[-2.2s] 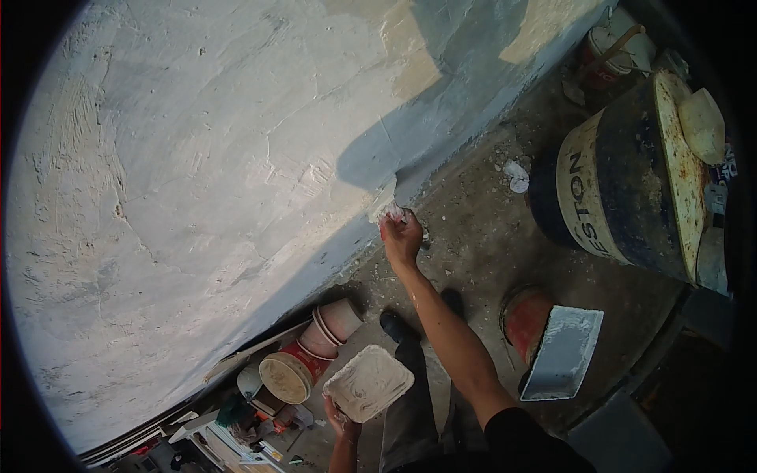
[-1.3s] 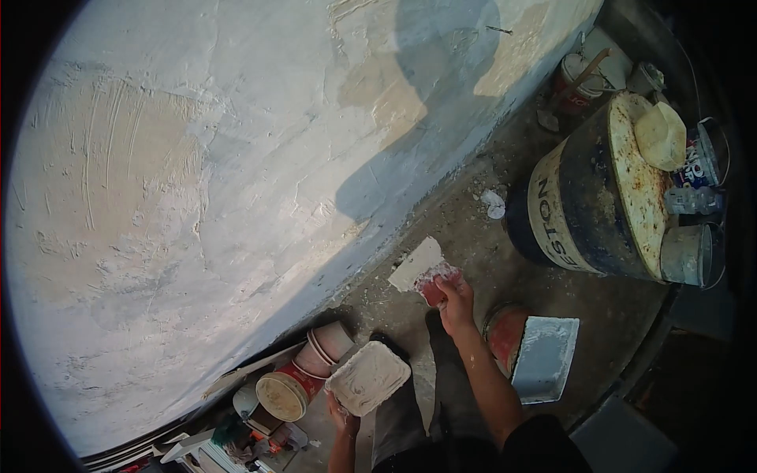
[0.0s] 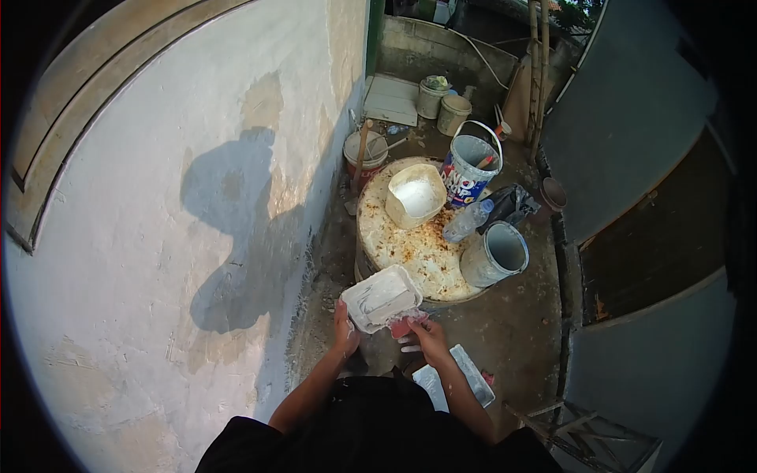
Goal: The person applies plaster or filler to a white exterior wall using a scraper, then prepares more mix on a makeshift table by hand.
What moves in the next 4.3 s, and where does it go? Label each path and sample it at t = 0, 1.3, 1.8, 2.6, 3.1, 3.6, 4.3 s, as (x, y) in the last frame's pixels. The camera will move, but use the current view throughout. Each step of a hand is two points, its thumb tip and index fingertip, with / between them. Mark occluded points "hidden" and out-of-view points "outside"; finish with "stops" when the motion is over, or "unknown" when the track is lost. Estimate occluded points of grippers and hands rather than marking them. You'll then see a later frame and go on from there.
red plaster scraper: (397, 319) (418, 269) stops
small rectangular plaster tray: (381, 298) (399, 260) stops
yellowish plastic powder tub: (415, 195) (415, 195) (414, 197) (403, 199) (404, 215) (428, 211) (418, 222)
left hand: (341, 300)/(356, 291) (379, 238)/(374, 236) (354, 243)/(355, 242) (370, 200)/(373, 202) (364, 221)/(372, 221) (371, 253)/(371, 255) (379, 255)/(380, 257)
right hand: (409, 320)/(404, 324) (478, 232)/(478, 231) (430, 202)/(440, 210) (429, 209)/(441, 204) (431, 228)/(448, 216) (437, 231)/(465, 204) (431, 248)/(451, 207)

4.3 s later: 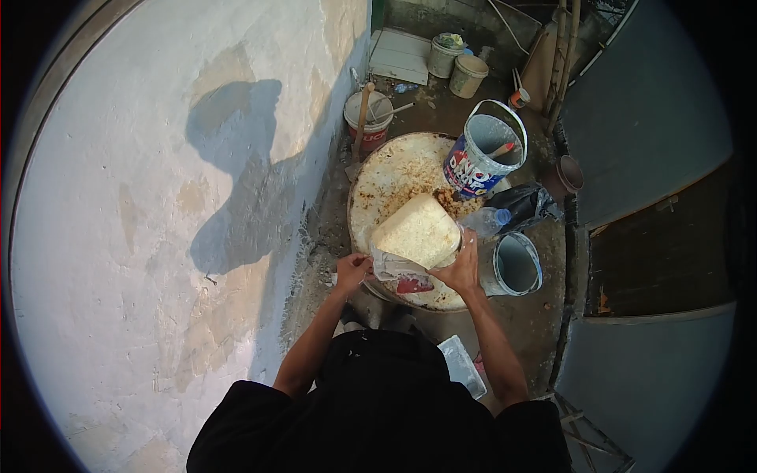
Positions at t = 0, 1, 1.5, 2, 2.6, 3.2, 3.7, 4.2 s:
right hand: (429, 266)/(459, 221) (439, 265)/(464, 225) (440, 265)/(464, 223) (439, 265)/(464, 223) (442, 266)/(464, 222) (445, 264)/(460, 221) (439, 262)/(459, 215) (428, 259)/(446, 211)

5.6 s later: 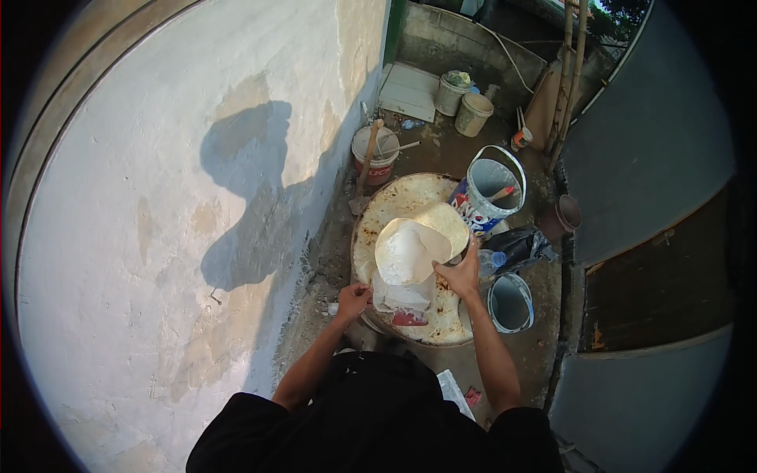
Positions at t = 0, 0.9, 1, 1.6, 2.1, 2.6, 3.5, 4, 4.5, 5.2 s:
yellowish plastic powder tub: (419, 245) (418, 221) stops
clear plastic water bottle: (487, 261) (487, 261) (487, 261) (487, 261) (476, 261) (472, 280) (460, 322) stops
left hand: (371, 290)/(371, 291) (372, 291)/(371, 293) (372, 291)/(372, 294) (373, 277)/(375, 282) (376, 276)/(388, 277) stops
right hand: (432, 262)/(467, 227) (429, 240)/(432, 239) (429, 243)/(431, 241) (446, 276)/(480, 278) (458, 257)/(478, 253) (450, 291)/(464, 272) (451, 335)/(461, 312) (447, 339)/(457, 317) stops

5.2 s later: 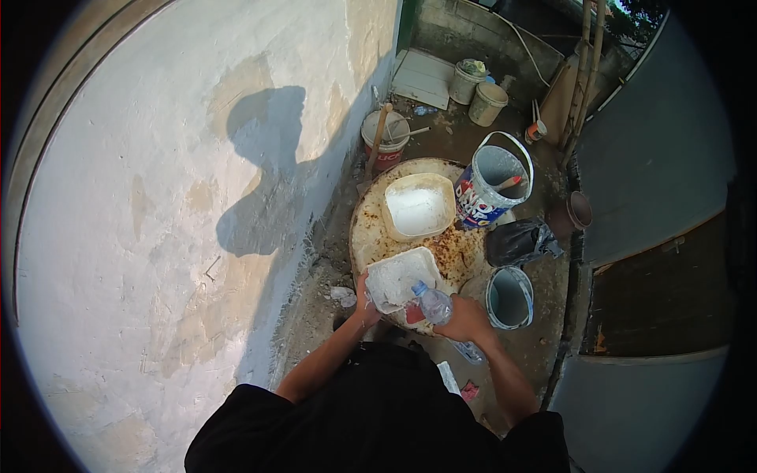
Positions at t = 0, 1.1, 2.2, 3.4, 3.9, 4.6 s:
clear plastic water bottle: (445, 318) (444, 319) (442, 315) (440, 313) (452, 293) (459, 257)
right hand: (438, 329)/(453, 308) (436, 330)/(452, 309) (433, 326)/(449, 303) (433, 324)/(447, 301) (441, 303)/(454, 280) (444, 256)/(466, 247)

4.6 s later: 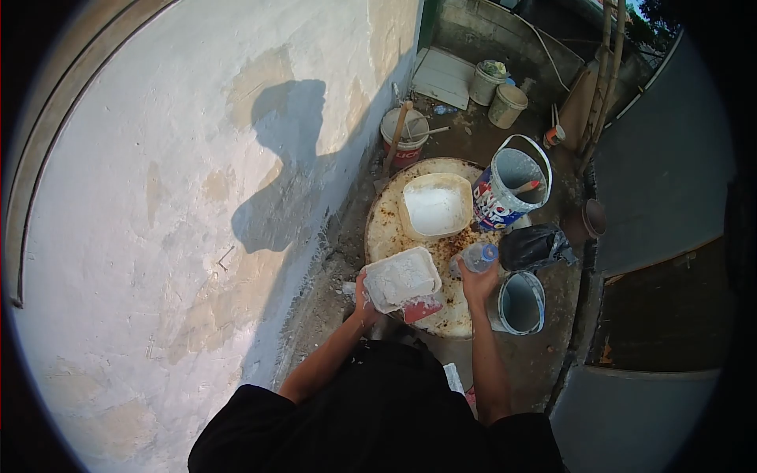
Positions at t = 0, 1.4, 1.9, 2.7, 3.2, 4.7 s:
red plaster scraper: (420, 306) (430, 304) (441, 279) (430, 285) (424, 287) (417, 288)
small rectangular plaster tray: (401, 279) (411, 277) (415, 281) (423, 284) stops
left hand: (363, 271)/(388, 264) (374, 268)/(399, 263) (382, 268)/(408, 264) (394, 267)/(415, 270) (390, 265)/(411, 268) (388, 267)/(409, 269)
right hand: (459, 257)/(482, 250) (433, 307)/(434, 308) (443, 288)/(448, 288) (438, 288)/(430, 280) (431, 291)/(420, 287) (423, 295)/(414, 293)

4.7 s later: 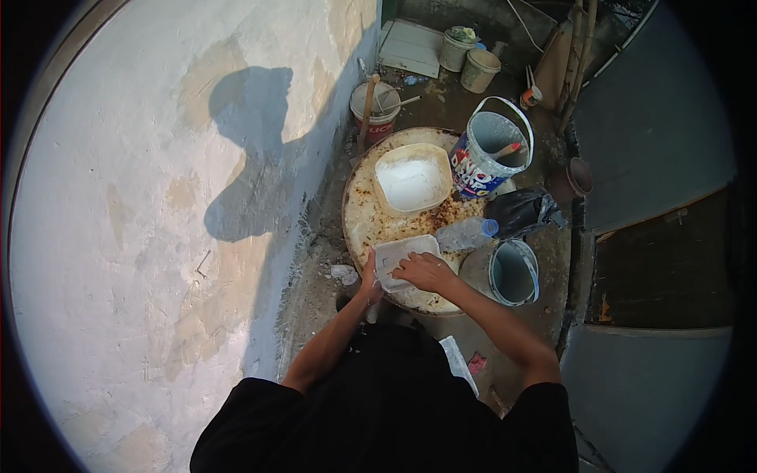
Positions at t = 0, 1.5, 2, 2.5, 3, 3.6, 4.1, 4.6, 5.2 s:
red plaster scraper: (400, 271) (414, 268) (413, 260) (408, 257) (406, 255) (407, 254) (408, 255) (404, 253) (400, 257)
right hand: (409, 275)/(399, 273) (426, 272)/(414, 272) (424, 265)/(411, 264) (426, 268)/(415, 265) (423, 266)/(414, 263) (423, 262)/(412, 259) (424, 261)/(414, 259) (415, 261)/(407, 255) (413, 260)/(402, 257)

